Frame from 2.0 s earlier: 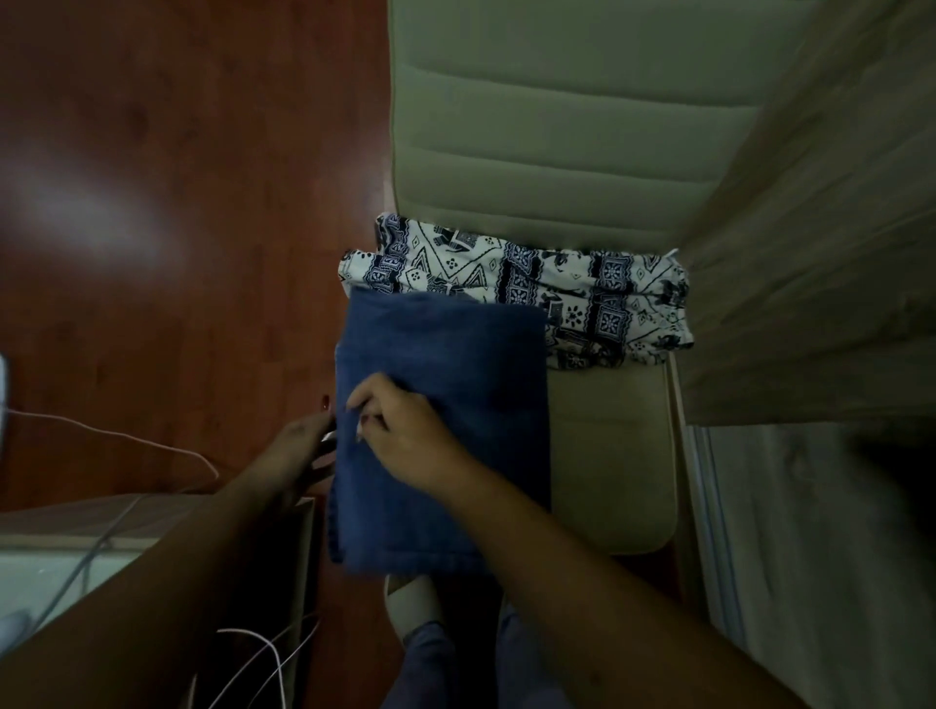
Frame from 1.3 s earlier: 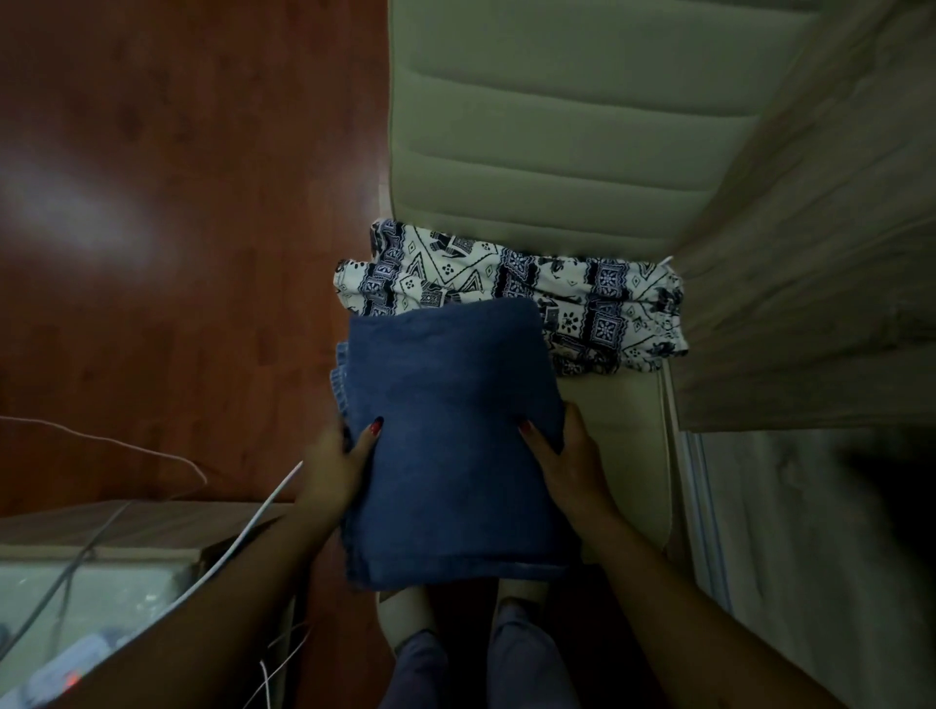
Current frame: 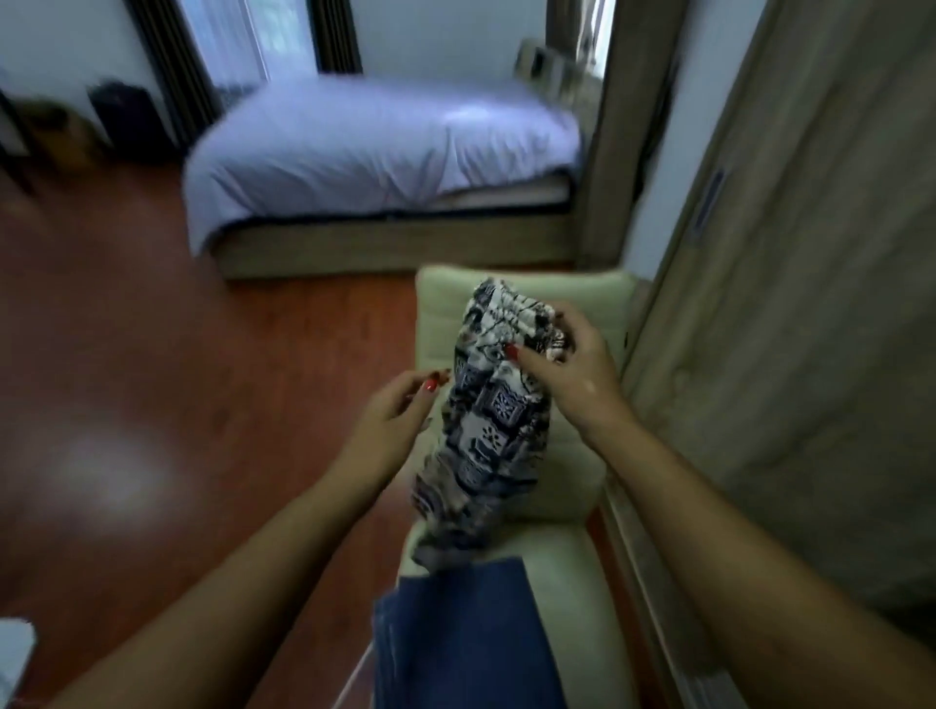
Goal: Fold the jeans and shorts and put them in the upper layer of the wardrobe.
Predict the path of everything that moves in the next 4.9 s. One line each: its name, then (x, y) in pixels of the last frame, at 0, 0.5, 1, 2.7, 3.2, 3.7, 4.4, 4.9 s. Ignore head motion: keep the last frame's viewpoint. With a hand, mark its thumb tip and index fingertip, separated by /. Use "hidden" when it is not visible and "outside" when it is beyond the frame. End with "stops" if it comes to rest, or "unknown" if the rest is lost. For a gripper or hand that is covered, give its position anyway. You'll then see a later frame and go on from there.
black and white patterned shorts: (490, 417) (513, 424) (442, 397) (420, 315) (532, 540) (544, 633) (514, 644) (471, 666)
left hand: (435, 375)/(458, 370) (451, 186)/(464, 223) (196, 120)/(201, 122) (335, 472)/(369, 357) unknown
right hand: (504, 342)/(523, 311) (485, 238)/(457, 201) (719, 103)/(737, 53) unknown

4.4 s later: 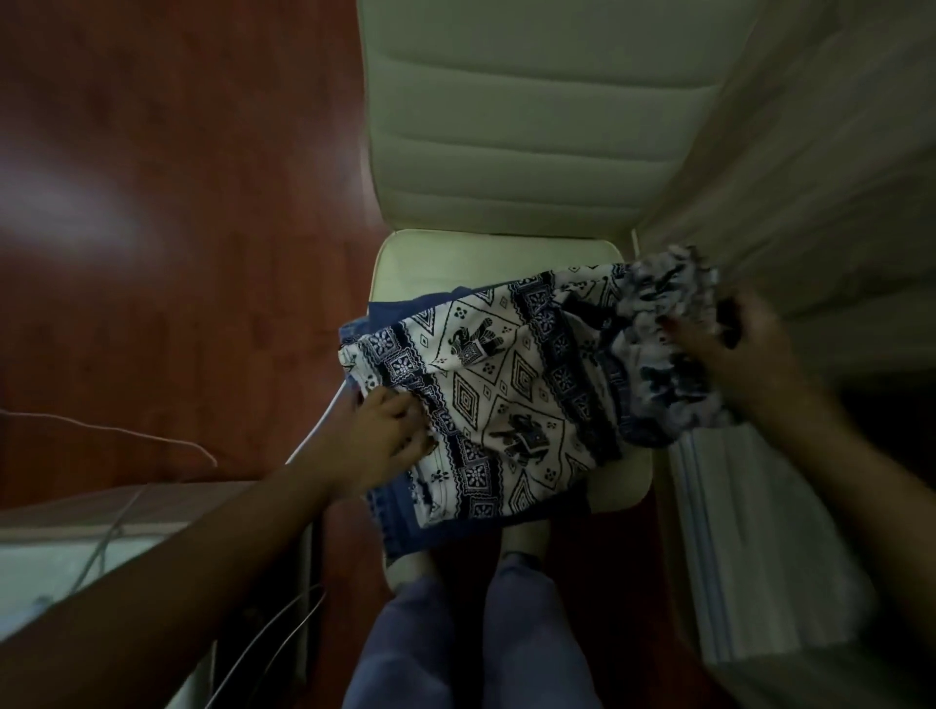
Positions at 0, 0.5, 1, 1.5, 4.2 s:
blue denim jeans: (398, 519) (398, 519) (445, 531) (433, 527) hidden
black and white patterned shorts: (534, 387) (469, 408) (455, 415) (459, 415) hidden
left hand: (424, 439)/(418, 437) (388, 395)/(397, 390) (422, 403)/(388, 383) (403, 395)/(373, 407) unknown
right hand: (646, 321)/(665, 308) (396, 439)/(403, 429) (540, 392)/(550, 387) (543, 405)/(569, 409) unknown

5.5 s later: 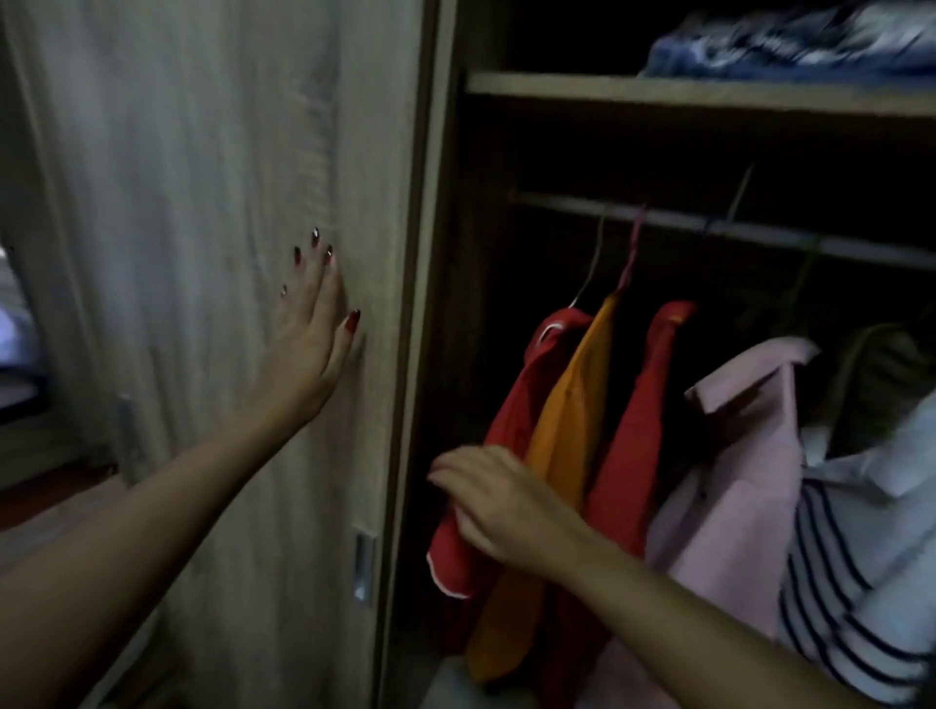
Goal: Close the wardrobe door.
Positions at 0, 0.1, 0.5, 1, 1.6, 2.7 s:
wooden sliding wardrobe door: (256, 358) (256, 358) (245, 400) (294, 401) (593, 498) (799, 620)
left hand: (355, 321)/(334, 261) (351, 353)/(328, 293) (353, 367)/(327, 309) (425, 410)/(403, 340) (721, 553)/(722, 466) outside
right hand: (461, 516)/(439, 480) (419, 558)/(395, 522) (378, 602)/(373, 581) (436, 674)/(424, 626) outside outside

